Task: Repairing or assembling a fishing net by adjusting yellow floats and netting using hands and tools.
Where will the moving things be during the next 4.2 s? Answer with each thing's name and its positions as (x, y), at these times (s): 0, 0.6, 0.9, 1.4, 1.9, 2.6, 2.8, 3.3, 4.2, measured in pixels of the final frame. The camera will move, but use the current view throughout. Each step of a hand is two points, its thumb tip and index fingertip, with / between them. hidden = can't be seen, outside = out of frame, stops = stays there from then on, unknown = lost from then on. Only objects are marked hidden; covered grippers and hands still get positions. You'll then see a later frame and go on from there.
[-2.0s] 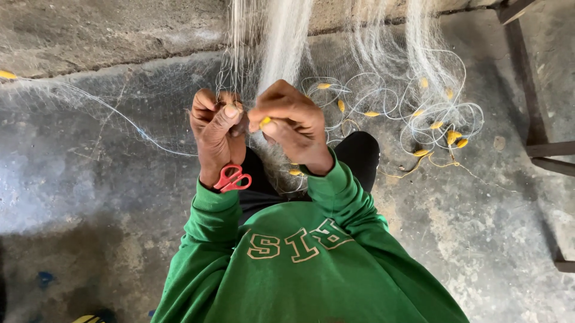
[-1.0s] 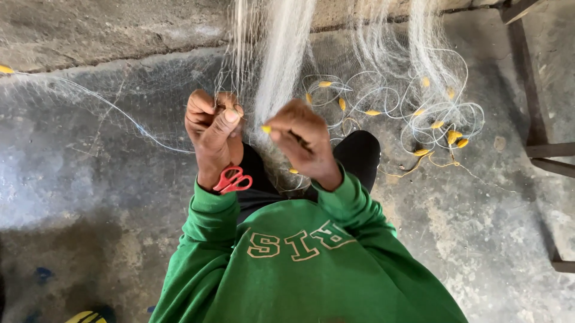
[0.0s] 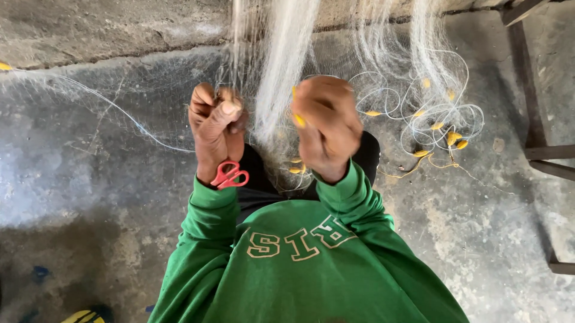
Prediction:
yellow netting needle: (297, 112) (249, 123) (272, 165) (259, 148) (254, 167) (248, 118) (244, 112) (242, 130) (357, 133)
white fishing net: (256, 49) (257, 50) (259, 50) (254, 49) (255, 49) (253, 49) (253, 49) (272, 49) (256, 42)
left hand: (233, 104)/(211, 107) (232, 108)/(209, 113) (237, 107)/(215, 111) (226, 99)/(201, 109) (228, 104)/(208, 109) (227, 120)/(206, 116) (227, 122)/(208, 117) (243, 117)/(225, 116) (223, 121)/(215, 107)
right hand: (302, 108)/(286, 114) (259, 115)/(251, 117) (265, 160)/(256, 158) (261, 154)/(253, 142) (249, 171)/(241, 152) (257, 123)/(249, 117) (253, 111)/(250, 115) (247, 128)/(241, 119) (349, 133)/(347, 132)

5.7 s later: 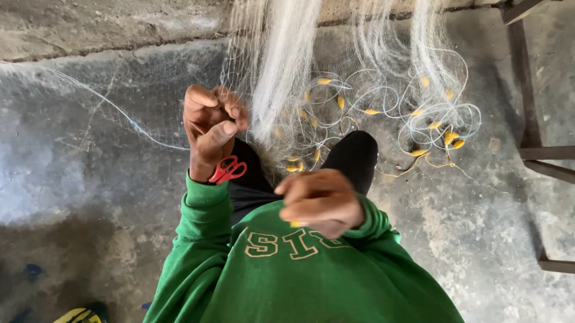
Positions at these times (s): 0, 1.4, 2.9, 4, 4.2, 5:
yellow netting needle: (296, 223) (252, 120) (252, 187) (240, 103) (268, 118) (280, 145)
red-handled scissors: (226, 171) (240, 181) (226, 179) (238, 180) (239, 177) (216, 180)
white fishing net: (257, 49) (274, 48) (253, 49) (278, 42) (279, 41) (249, 54)
left hand: (235, 127)/(213, 105) (231, 109)/(240, 118) (201, 115)/(215, 99) (205, 89)/(255, 107) (218, 83)/(255, 97) (187, 111)/(205, 102)
right hand: (298, 221)/(284, 221) (250, 117)/(246, 107) (299, 185)/(268, 165) (255, 100)/(235, 91) (266, 124)/(260, 136) (278, 149)/(271, 155)

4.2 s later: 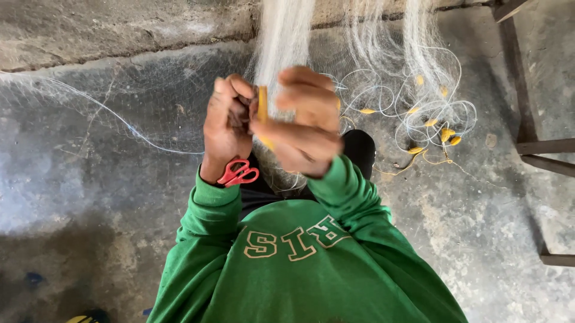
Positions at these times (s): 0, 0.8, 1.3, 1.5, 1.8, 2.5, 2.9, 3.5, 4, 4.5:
yellow netting needle: (263, 115) (276, 142) (264, 133) (258, 133) (269, 126) (249, 117) (238, 127) (287, 242) (254, 227) (241, 215)
red-handled scissors: (237, 175) (215, 179) (209, 185) (208, 184) (214, 185) (218, 185) (230, 185) (227, 174) (230, 178) (229, 178)
white fishing net: (273, 41) (245, 55) (234, 55) (232, 53) (236, 54) (246, 55) (256, 53) (245, 52) stops
left hand: (215, 83)/(251, 96) (185, 111)/(203, 102) (163, 124)/(179, 110) (149, 129)/(166, 109) (164, 149)/(178, 119) (179, 149)/(191, 122) (200, 142)/(212, 121) (235, 125)/(215, 117) (241, 130)/(237, 120) (229, 127)/(238, 118)
right hand: (262, 121)/(256, 132) (274, 146)/(268, 152) (267, 136)/(257, 136) (259, 136)/(249, 134) (272, 128)/(263, 129) (260, 118)/(256, 114) (244, 132)/(243, 118) (281, 228)/(282, 227) (261, 219)/(245, 225) (253, 200)/(240, 201)

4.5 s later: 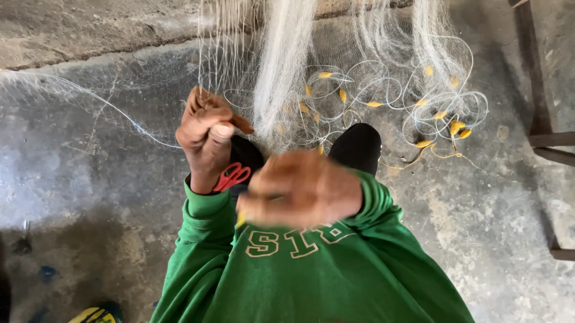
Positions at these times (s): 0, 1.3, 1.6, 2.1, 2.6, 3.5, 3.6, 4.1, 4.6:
yellow netting needle: (242, 218) (290, 140) (315, 218) (260, 162) (245, 118) (247, 137) (260, 133) (298, 237) (243, 115)
red-handled scissors: (230, 179) (237, 172) (234, 170) (231, 176) (235, 180) (234, 179) (234, 178) (242, 170) (234, 176)
white fishing net: (244, 49) (251, 45) (239, 46) (237, 49) (244, 48) (257, 46) (256, 45) (252, 47) (242, 48)
left hand: (228, 126)/(238, 117) (223, 96)/(237, 98) (240, 106)/(225, 95) (246, 125)/(220, 105) (246, 132)/(228, 119) (243, 127)/(241, 121) (244, 125)/(243, 118) (252, 117)/(228, 117) (198, 124)/(203, 104)
right hand: (254, 202)/(241, 204) (281, 149)/(279, 145) (307, 219)/(298, 210) (277, 172)/(261, 172) (252, 122)/(253, 115) (250, 133)/(246, 133) (262, 145)/(262, 151) (291, 232)/(294, 230) (248, 116)/(249, 118)

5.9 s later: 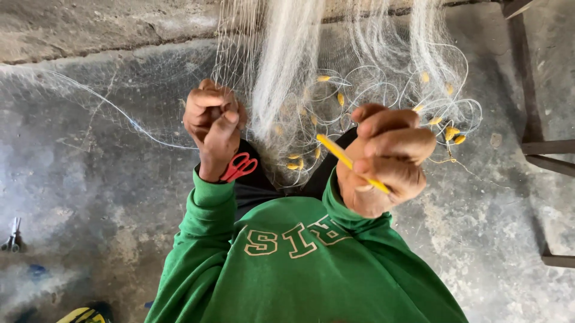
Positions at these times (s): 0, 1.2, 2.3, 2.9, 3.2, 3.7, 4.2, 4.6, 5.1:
yellow netting needle: (351, 163) (207, 133) (206, 122) (199, 129) (205, 136) stops
red-handled scissors: (237, 168) (224, 174) hidden (285, 147) (281, 133) (273, 128) stops
left hand: (234, 111)/(223, 105) (170, 126)/(215, 121) (176, 109)/(207, 109) (167, 118)/(198, 116) (173, 126)/(203, 121) (179, 129)/(210, 122) (181, 128)/(209, 120) (184, 131)/(212, 122) (187, 128)/(208, 121)
right hand: (359, 175)/(358, 168) (220, 142)/(218, 136) (217, 179)/(215, 178) (283, 151)/(273, 146) (286, 138)/(270, 127) (276, 128)/(272, 123) (272, 122)/(267, 123) (272, 121)/(267, 122) (276, 124)/(269, 120)

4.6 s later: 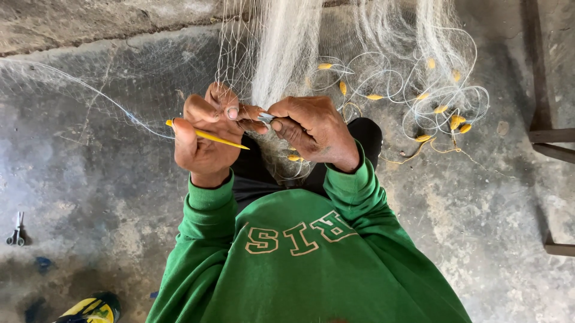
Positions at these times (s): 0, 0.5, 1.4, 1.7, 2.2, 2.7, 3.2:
yellow netting needle: (208, 135) (207, 135) (195, 114) (211, 115) (222, 117) (193, 116) (166, 117)
red-handled scissors: (271, 119) (274, 122) hidden hidden hidden (226, 168) (210, 169)
white fishing net: (254, 47) (255, 46) (251, 34) (263, 35) (271, 34) (252, 29) (230, 20)
left hand: (181, 131)/(210, 120) (184, 128)/(207, 119) (161, 93)/(200, 95) (178, 98)/(217, 99) (194, 98)/(230, 104) (152, 96)/(196, 98) (121, 95)/(168, 99)
right hand: (275, 118)/(269, 119) (279, 121)/(271, 117) (234, 164)/(225, 162) (227, 193)/(223, 192) (205, 210)/(206, 205) (291, 130)/(296, 133) (268, 85)/(274, 90)

